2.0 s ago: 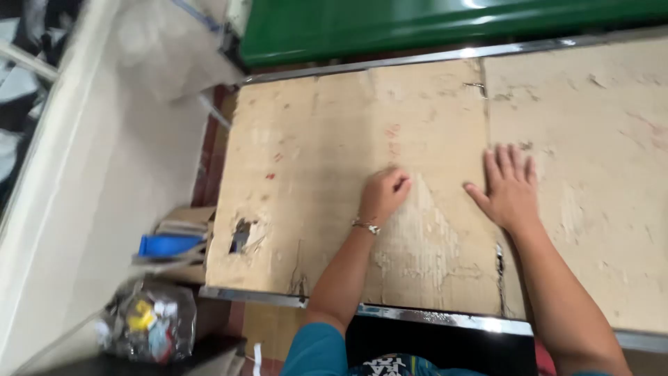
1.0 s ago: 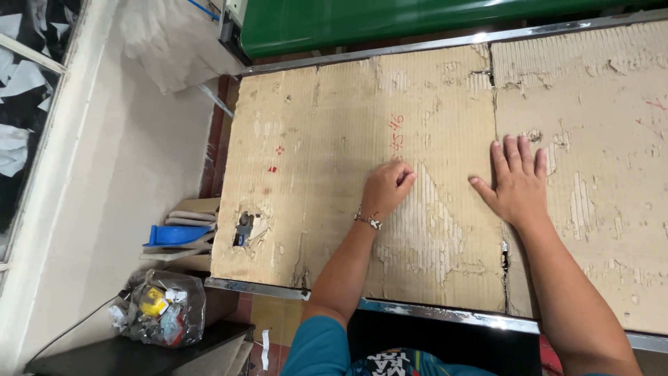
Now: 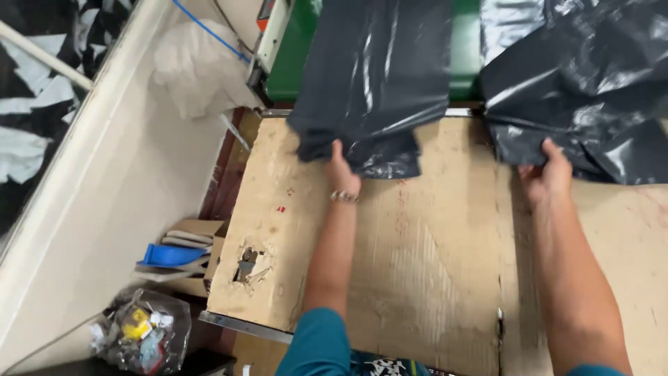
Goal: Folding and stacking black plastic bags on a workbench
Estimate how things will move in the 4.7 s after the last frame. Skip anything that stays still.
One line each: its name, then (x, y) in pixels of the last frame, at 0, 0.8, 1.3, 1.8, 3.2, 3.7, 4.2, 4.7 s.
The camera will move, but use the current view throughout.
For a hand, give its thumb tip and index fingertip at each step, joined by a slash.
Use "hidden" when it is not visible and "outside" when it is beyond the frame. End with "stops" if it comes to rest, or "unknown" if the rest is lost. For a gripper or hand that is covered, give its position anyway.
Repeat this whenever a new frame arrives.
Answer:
black plastic bag: (374, 84) (342, 373) (365, 249) (362, 248) (351, 298) (351, 315) stops
black plastic bag: (579, 89) (558, 244) stops
left hand: (337, 140)/(343, 140) (258, 341)/(259, 334) (287, 279)/(265, 277) (280, 314)/(273, 317) (275, 226)/(269, 214) (314, 246)/(296, 228) (316, 344)/(299, 287) outside
right hand: (543, 139)/(549, 141) outside (423, 239)/(434, 228) (449, 327)/(470, 292) (439, 285)/(435, 292) (427, 293)/(405, 277) (400, 266)/(413, 234) (343, 373)/(327, 342)

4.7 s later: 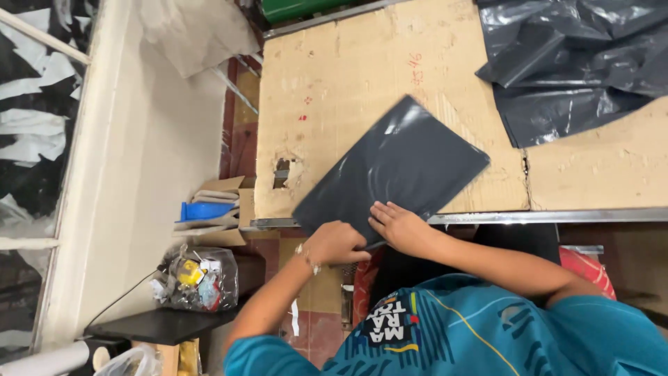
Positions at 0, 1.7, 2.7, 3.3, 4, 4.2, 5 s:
black plastic bag: (391, 169) (339, 167) stops
black plastic bag: (572, 65) (612, 64) (582, 158) (585, 157) (574, 137) (563, 136) (565, 120)
left hand: (371, 256)/(351, 252) (522, 97)/(525, 89) (594, 72)/(577, 69) (591, 91)/(600, 82) (557, 180)/(560, 171) (555, 178)/(566, 137) (509, 216)/(507, 181)
right hand: (390, 243)/(370, 218) outside (514, 156)/(526, 145) (519, 144)/(529, 142) (546, 224)/(547, 229) (661, 208)/(648, 227) outside

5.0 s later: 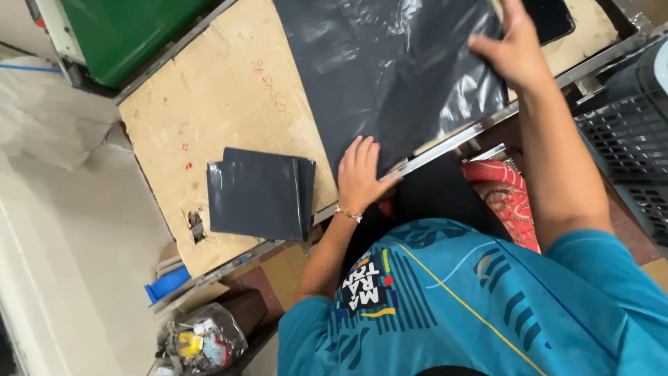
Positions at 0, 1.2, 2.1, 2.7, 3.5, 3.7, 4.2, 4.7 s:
black plastic bag: (391, 73) (345, 44) (345, 41) (379, 90) (414, 89) (429, 60) (445, 68) (414, 111)
left hand: (395, 175)/(377, 147) (268, 63)/(262, 67) (298, 49)/(317, 40) (299, 107)/(279, 102) (382, 70)/(392, 91) (355, 27)/(370, 53) (406, 55)/(393, 51) (201, 189)/(193, 190)
right hand: (468, 43)/(481, 2) outside unknown

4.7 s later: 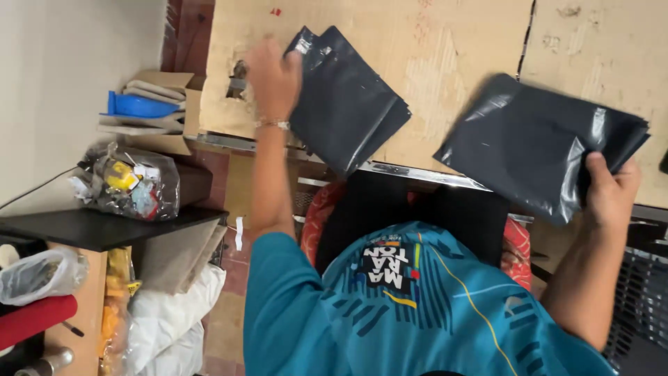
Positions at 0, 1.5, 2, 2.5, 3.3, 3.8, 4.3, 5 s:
black plastic bag: (342, 99) (347, 99) (377, 125) (666, 302) outside hidden hidden hidden
black plastic bag: (541, 144) (350, 97) (396, 131) outside outside hidden hidden hidden
left hand: (302, 52)/(289, 45) (338, 77)/(317, 43) (375, 94)/(382, 72) (542, 150)/(554, 122) (449, 109)/(452, 94) (422, 98)/(422, 82) (400, 14)/(401, 3) outside
right hand: (594, 153)/(600, 155) (329, 180)/(323, 142) (415, 133)/(442, 90) outside (652, 358)/(650, 369) unknown

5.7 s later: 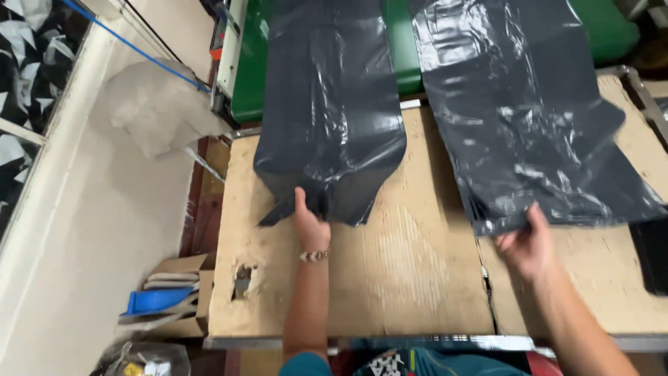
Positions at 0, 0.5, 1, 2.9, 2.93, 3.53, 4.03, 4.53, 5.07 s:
black plastic bag: (330, 110) outside (333, 346) (348, 289) (344, 290) (362, 301) (370, 292) (365, 324) (300, 303)
black plastic bag: (527, 120) (522, 250) stops
left hand: (299, 180)/(307, 180) outside (245, 263)/(245, 233) (312, 257)/(281, 235) (304, 256)/(279, 239) (319, 261)/(308, 249) (314, 363)/(308, 335) (326, 315)/(339, 331) (266, 294)/(253, 280)
right hand: (528, 203)/(518, 203) (413, 342)/(411, 328) (420, 273)/(423, 269) (425, 275)/(404, 273) (431, 281)/(411, 282) (390, 270)/(375, 253) (382, 303)/(380, 264) (379, 373)/(368, 365) (554, 244)/(555, 235)

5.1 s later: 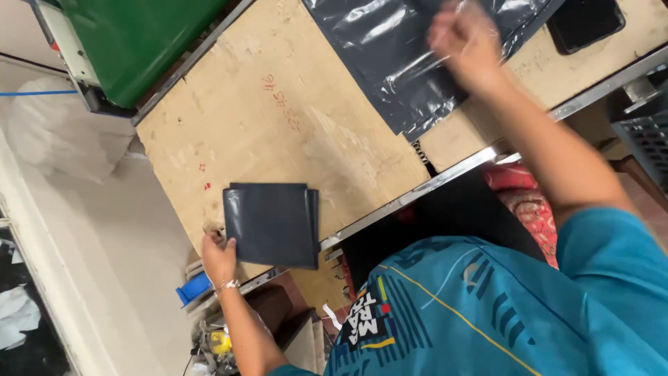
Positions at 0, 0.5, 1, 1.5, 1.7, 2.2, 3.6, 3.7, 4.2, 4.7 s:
black plastic bag: (417, 57) (426, 26) outside (413, 63) (431, 171) (377, 72) (391, 100) (383, 109) (386, 120) (380, 122)
left hand: (237, 233)/(220, 229) (404, 121)/(401, 79) (354, 37)/(353, 26) (369, 136)/(383, 127) (367, 280)/(382, 272) (245, 89)/(259, 78) (285, 78)/(320, 70) (283, 100)/(309, 96) (354, 100)/(325, 86) (369, 197)/(353, 174)

